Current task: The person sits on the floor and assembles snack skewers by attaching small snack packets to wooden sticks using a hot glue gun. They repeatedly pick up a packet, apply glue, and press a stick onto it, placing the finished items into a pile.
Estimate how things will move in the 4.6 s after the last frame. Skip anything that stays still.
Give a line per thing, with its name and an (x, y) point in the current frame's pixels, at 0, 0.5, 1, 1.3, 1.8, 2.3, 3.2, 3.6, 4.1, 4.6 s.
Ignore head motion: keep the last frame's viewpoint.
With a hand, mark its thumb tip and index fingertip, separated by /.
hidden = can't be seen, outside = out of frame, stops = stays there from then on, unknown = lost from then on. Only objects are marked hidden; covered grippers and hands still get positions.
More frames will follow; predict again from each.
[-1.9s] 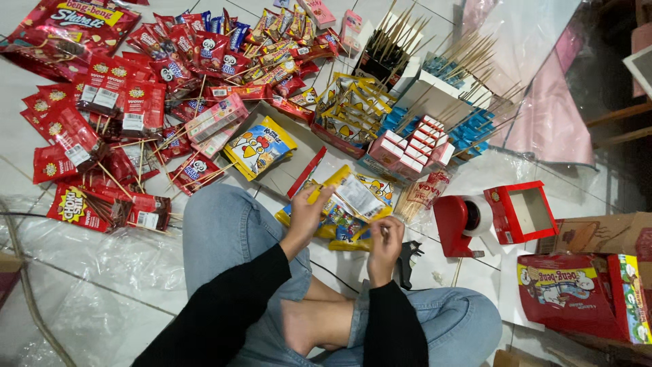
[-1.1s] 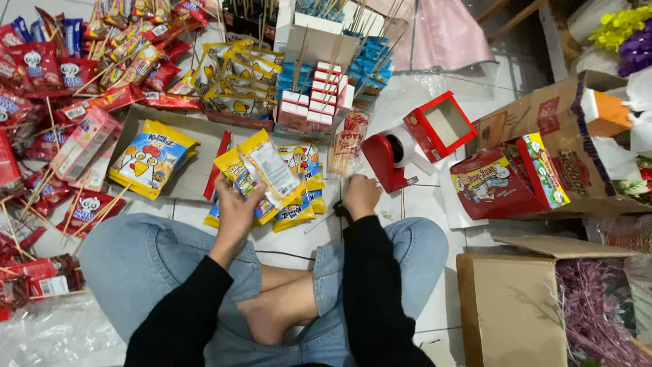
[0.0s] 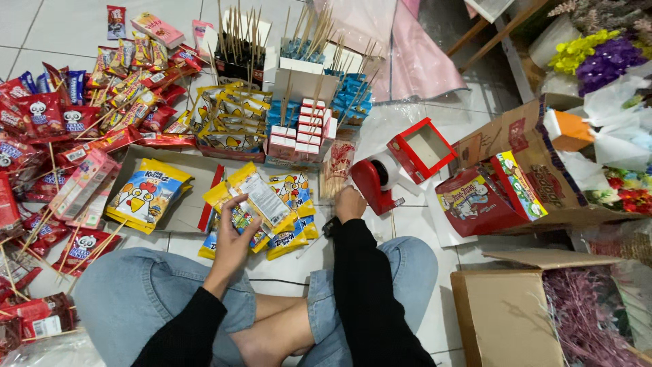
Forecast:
yellow snack packet: (250, 205) (254, 206) (269, 210) (267, 211) (270, 213) (260, 208) (255, 212) stops
wooden skewer: hidden hidden (295, 254) (283, 250) (284, 251) (283, 248) (274, 257) stops
black hot glue gun: (331, 228) (331, 228) (331, 228) (331, 228) (331, 228) (337, 226) (322, 210) (289, 217) (287, 221) (292, 233)
left hand: (264, 222)/(248, 199) (257, 221)/(239, 198) (275, 232)/(257, 205) (278, 236)/(258, 205) (281, 238)/(259, 205) (272, 231)/(244, 197) (268, 239)/(243, 199) (269, 240)/(250, 198) stops
right hand: (343, 192)/(345, 196) (341, 198)/(345, 201) (314, 281)/(313, 279) (305, 286)/(304, 282) (299, 286)/(300, 283) (340, 247)/(352, 232) (318, 233)/(325, 249) (288, 239)/(300, 261) (288, 241)/(299, 262) (294, 254)/(298, 267)

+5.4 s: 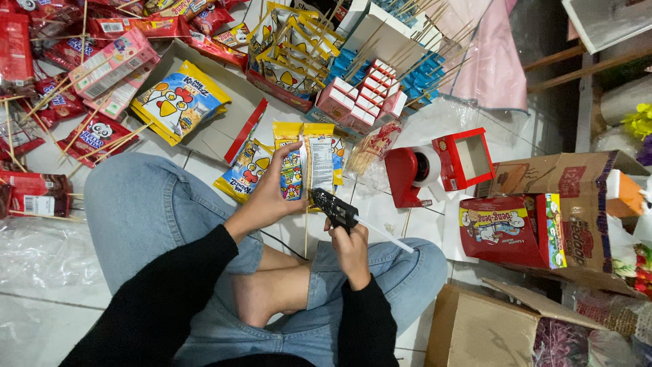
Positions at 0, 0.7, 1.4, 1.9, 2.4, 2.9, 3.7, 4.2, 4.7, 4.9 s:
yellow snack packet: (305, 163) (301, 164) (303, 165) (305, 165) (301, 166) (299, 171) (319, 197) (316, 188) (303, 189) (303, 191)
wooden skewer: (307, 218) (305, 216) (310, 217) (311, 213) (308, 211) (300, 219) (293, 250) (296, 242) (289, 239) (288, 241)
black hot glue gun: (335, 209) (364, 209) stops
left hand: (307, 208)/(300, 145) (303, 204)/(292, 138) (308, 203)/(293, 139) (304, 177)/(270, 127) (301, 178)/(284, 147) (304, 183)/(277, 149) (323, 226)/(313, 172) (317, 206)/(298, 159) (304, 206)/(289, 165) (303, 207)/(289, 165)
right hand: (329, 232)/(324, 232) (357, 221)/(370, 214) (322, 216)/(313, 211) (311, 225)/(307, 218) (306, 225)/(307, 219) (320, 223)/(330, 216) (353, 176)/(351, 182) (437, 197)/(440, 192) (430, 195)/(429, 196) (426, 208)/(425, 212)

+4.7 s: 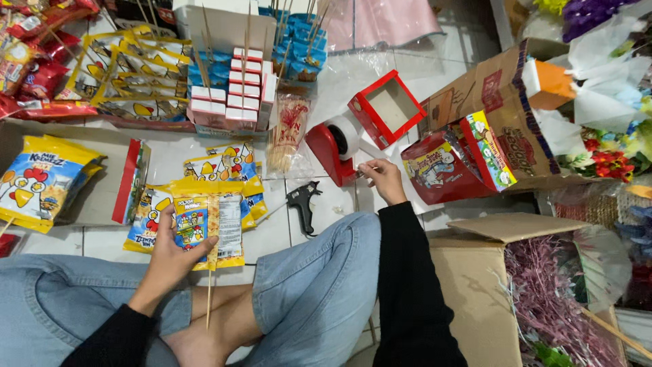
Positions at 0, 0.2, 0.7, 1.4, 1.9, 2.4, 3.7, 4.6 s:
yellow snack packet: (208, 222) (208, 225) (212, 227) (222, 220) (233, 229) (234, 234) (233, 234) (218, 200)
wooden skewer: (210, 280) (210, 282) (212, 285) (236, 274) hidden hidden (250, 300) hidden
left hand: (213, 240)/(182, 203) (213, 241)/(183, 204) (217, 245)/(189, 207) (233, 238)/(194, 210) (252, 256)/(209, 226) (254, 264)/(218, 237) (248, 261)/(213, 219) (327, 167)/(353, 135)
right hand: (361, 166)/(362, 167) (365, 179)/(367, 183) (363, 185)/(364, 186) (333, 202)/(333, 199) (253, 235)/(257, 222) (250, 240)/(265, 226) (364, 172)/(362, 165) (358, 168)/(357, 169)

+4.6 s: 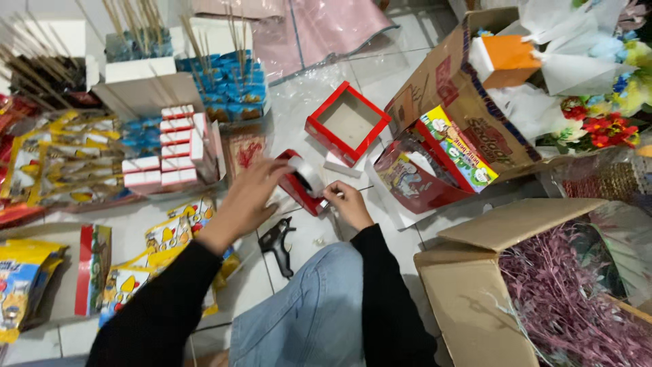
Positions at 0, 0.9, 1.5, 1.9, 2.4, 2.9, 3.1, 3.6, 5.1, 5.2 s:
yellow snack packet: (183, 263) (183, 263) (183, 263) (183, 263) (183, 263) (183, 263) (183, 263) (183, 263) (97, 319) (103, 315)
wooden skewer: hidden hidden hidden hidden hidden hidden hidden (196, 336) outside outside
left hand: (276, 208)/(291, 170) (288, 163)/(294, 160) (296, 172)/(307, 151) (300, 182)/(305, 166) (321, 192)/(318, 181) (324, 196)/(323, 178) (307, 197)/(310, 177) (157, 320)/(133, 306) (156, 333)/(117, 295) (153, 337)/(118, 296)
right hand: (323, 194)/(324, 194) (320, 180)/(320, 183) (316, 179)/(318, 184) (320, 188)/(324, 191) (332, 201)/(333, 204) (335, 210)/(336, 208) (345, 216)/(344, 220) (320, 216)/(316, 212) (128, 326)/(126, 290) (135, 327)/(136, 286)

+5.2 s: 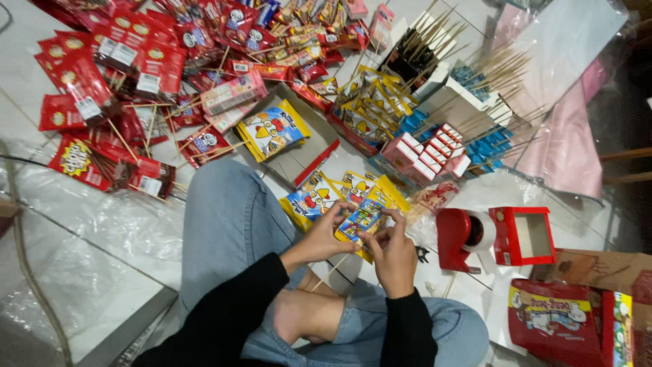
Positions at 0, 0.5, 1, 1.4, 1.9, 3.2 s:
yellow snack packet: (373, 215) (373, 206) (351, 158) (287, 100) (285, 126) (291, 132)
wooden skewer: (333, 268) (341, 266) (302, 226) (272, 195) (235, 158) (249, 153)
yellow snack packet: (356, 190) (356, 190) (356, 190) (356, 190) (351, 214) (351, 204)
left hand: (357, 248)/(354, 204) (363, 243)/(354, 207) (335, 199)/(322, 161) (257, 119)/(275, 103) (264, 146)/(278, 136) (353, 203)/(348, 214)
right hand: (360, 234)/(384, 214) (369, 233)/(407, 236) (382, 240)/(417, 237) (371, 240)/(381, 232) (365, 232)/(373, 225) (354, 217)/(362, 216)

